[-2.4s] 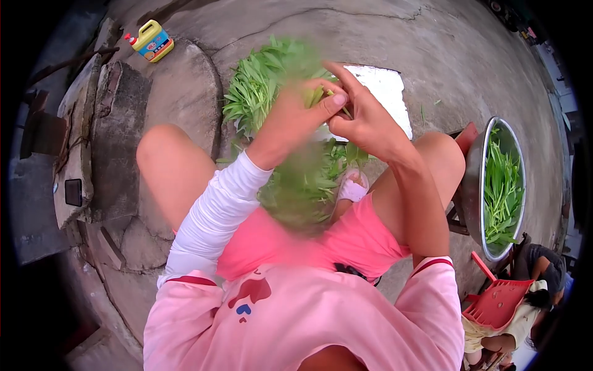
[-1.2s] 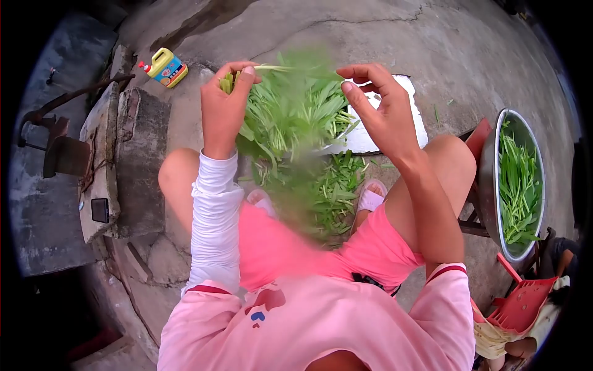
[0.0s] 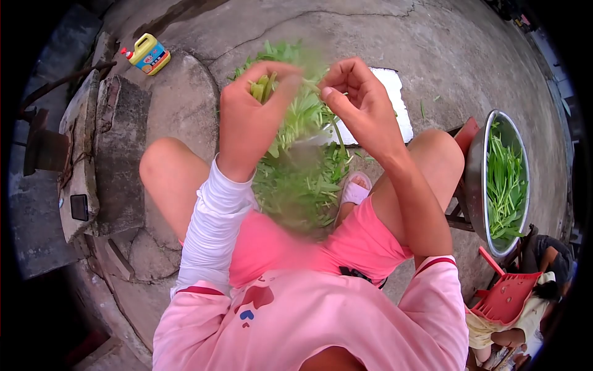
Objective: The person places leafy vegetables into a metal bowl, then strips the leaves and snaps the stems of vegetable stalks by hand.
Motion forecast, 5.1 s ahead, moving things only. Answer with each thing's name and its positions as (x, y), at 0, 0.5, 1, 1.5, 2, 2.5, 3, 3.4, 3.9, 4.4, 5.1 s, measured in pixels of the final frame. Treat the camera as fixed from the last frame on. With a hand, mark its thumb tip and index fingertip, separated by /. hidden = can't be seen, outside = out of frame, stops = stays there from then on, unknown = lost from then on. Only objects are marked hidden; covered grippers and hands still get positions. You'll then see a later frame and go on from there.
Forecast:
bunch of trimmed leafy stems: (266, 97) (286, 109) (271, 96) (245, 144) (242, 108) (237, 97) (261, 110) (278, 112) (286, 112) (278, 160) (267, 148)
leafy water spinach stalk: (326, 107) (332, 114) (368, 107) (370, 93) (368, 96) (375, 115) (375, 111) (346, 125) (361, 113) (359, 114) (369, 98)
left hand: (295, 81)/(297, 76) (309, 86)/(308, 78) (292, 88)/(299, 67) (276, 89)/(295, 84) (268, 87)/(265, 84) (260, 82)/(255, 78) (279, 111)/(292, 107) (317, 100)/(312, 91) (318, 109)/(315, 96) (321, 104)/(336, 117) (300, 104)/(304, 91)
right hand: (325, 89)/(326, 79) (322, 88)/(317, 88) (370, 64)/(346, 66) (375, 65)/(355, 65) (373, 97)/(368, 69) (370, 80)/(356, 70) (378, 72)/(363, 66) (337, 96)/(331, 92) (347, 79)/(343, 76) (352, 81)/(337, 78) (391, 59)/(370, 50)

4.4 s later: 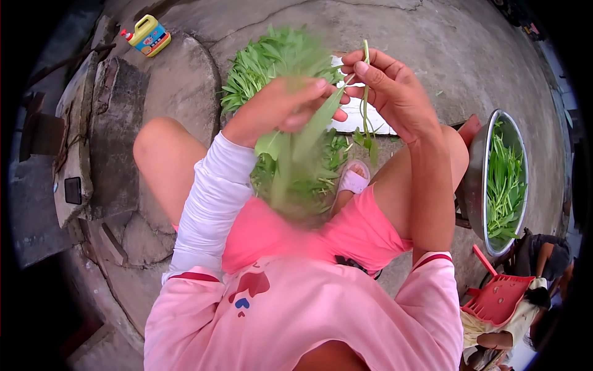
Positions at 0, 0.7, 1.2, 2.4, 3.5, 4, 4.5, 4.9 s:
bunch of trimmed leafy stems: (278, 141) (267, 128) (311, 109) (286, 129) (273, 97) (297, 116) (284, 146) (283, 144)
leafy water spinach stalk: (365, 97) (376, 82) (357, 83) (362, 83) (347, 85) (349, 104) (355, 116) (356, 116)
left hand: (327, 84)/(341, 100) (304, 84)/(309, 71) (344, 103)/(339, 96) (338, 99)/(344, 102) (286, 48)/(294, 51) (342, 86)/(335, 86) (332, 87)/(343, 99) (331, 88)/(343, 99)
right hand: (360, 63)/(344, 60) (401, 45)/(380, 35) (379, 46)/(358, 39) (355, 60)/(355, 74) (350, 68)/(345, 72) (355, 56)/(350, 57) (356, 60)/(352, 59) (360, 57)/(354, 57)

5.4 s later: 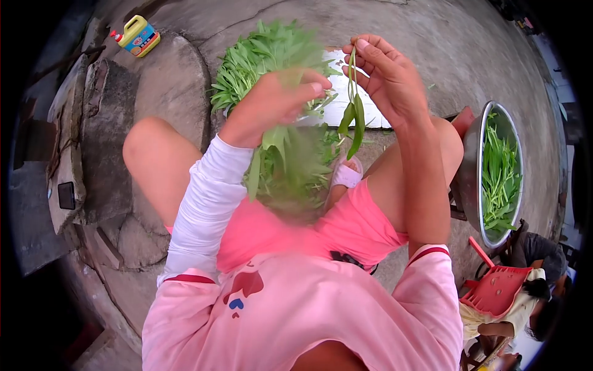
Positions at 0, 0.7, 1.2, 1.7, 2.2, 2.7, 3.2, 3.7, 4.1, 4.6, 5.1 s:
bunch of trimmed leafy stems: (278, 137) (272, 137) (269, 139) (276, 130) (285, 80) (299, 98) (278, 132) (314, 107) (283, 91) (259, 102) (232, 94)
leafy water spinach stalk: (353, 93) (331, 85) (343, 81) (354, 67) (365, 68) (345, 76) (354, 78) (357, 76) (350, 69) (338, 82) hidden
left hand: (321, 85)/(326, 86) (319, 81)/(326, 85) (323, 83)/(331, 95) (315, 84)/(317, 84) (309, 73)/(305, 54) (322, 91)/(324, 80) (323, 93)/(324, 84) (334, 103)/(348, 80) (317, 76)/(318, 64) (265, 42)/(273, 37) (213, 39)/(227, 48)
right hand: (364, 41)/(354, 41) (331, 64)/(327, 68) (349, 54)/(338, 57) (365, 44)/(353, 47) (379, 42)/(367, 41) (345, 52)/(341, 58) (358, 49)/(351, 53) (360, 45)/(352, 49) (359, 46)/(351, 52) (336, 62)/(329, 67) (364, 54)/(354, 50)

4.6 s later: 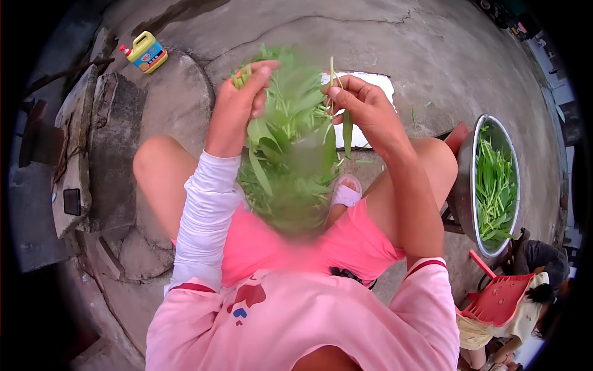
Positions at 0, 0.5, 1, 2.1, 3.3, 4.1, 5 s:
bunch of trimmed leafy stems: (262, 125) (237, 116) (278, 114) (265, 139) (271, 134) (256, 126) (270, 155)
leafy water spinach stalk: hidden hidden hidden (339, 143) (343, 126) (317, 119) (342, 107)
left hand: (268, 70)/(276, 64) (221, 64)/(232, 72) (288, 127)/(280, 123) (298, 97)/(298, 98) (291, 90)/(293, 97) (255, 65)/(268, 64) (314, 106)/(325, 114)
right hand: (331, 88)/(326, 93) (357, 80)/(349, 76) (355, 91)/(353, 87) (318, 88)/(305, 90) (327, 85)/(317, 87) (312, 96)/(299, 102) (337, 79)/(331, 84)

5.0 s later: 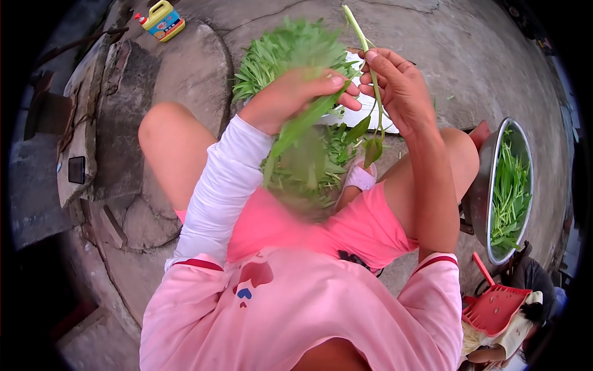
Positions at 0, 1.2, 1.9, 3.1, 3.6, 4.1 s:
bunch of trimmed leafy stems: (292, 125) (289, 81) (321, 105) (305, 123) (318, 90) (316, 99)
leafy water spinach stalk: (374, 83) (359, 79) (360, 80) (381, 85) (371, 72) (349, 73)
left hand: (345, 78)/(355, 88) (313, 42)/(316, 43) (354, 92)/(348, 91) (341, 93)/(336, 91) (347, 96)/(351, 80) (341, 64)/(345, 72)
right hand: (371, 53)/(363, 58) (354, 66)/(348, 72) (374, 49)/(353, 50) (391, 51)/(376, 52) (382, 54)/(374, 51) (357, 61)/(353, 62)

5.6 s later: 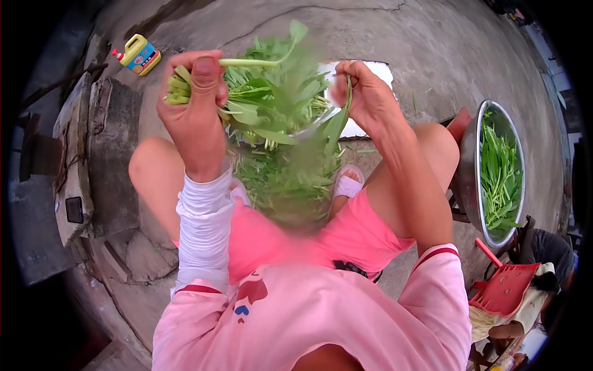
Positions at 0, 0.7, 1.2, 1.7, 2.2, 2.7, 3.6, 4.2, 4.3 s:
bunch of trimmed leafy stems: (236, 104) (297, 143) (277, 157) (278, 147) (295, 124) (274, 123) (280, 117) (279, 129) (273, 135)
leafy water spinach stalk: (343, 107) (331, 105) (343, 102) (347, 97) (338, 92) (340, 88) (332, 95) stops
left hand: (207, 62)/(217, 63) (324, 99)/(323, 99) (307, 95)/(317, 108) (309, 99)/(307, 95) (324, 114)/(324, 88) (301, 105)/(304, 91) (307, 103)/(311, 89) (288, 77)/(290, 80) (284, 75)/(289, 80)
right hand: (345, 67)/(337, 68) (335, 63)/(321, 61) (328, 74)/(317, 78) (348, 62)/(327, 59) (344, 62)/(333, 55) (347, 64)/(334, 59) (335, 70)/(322, 66) (326, 79)/(317, 76) (329, 78)/(318, 75)

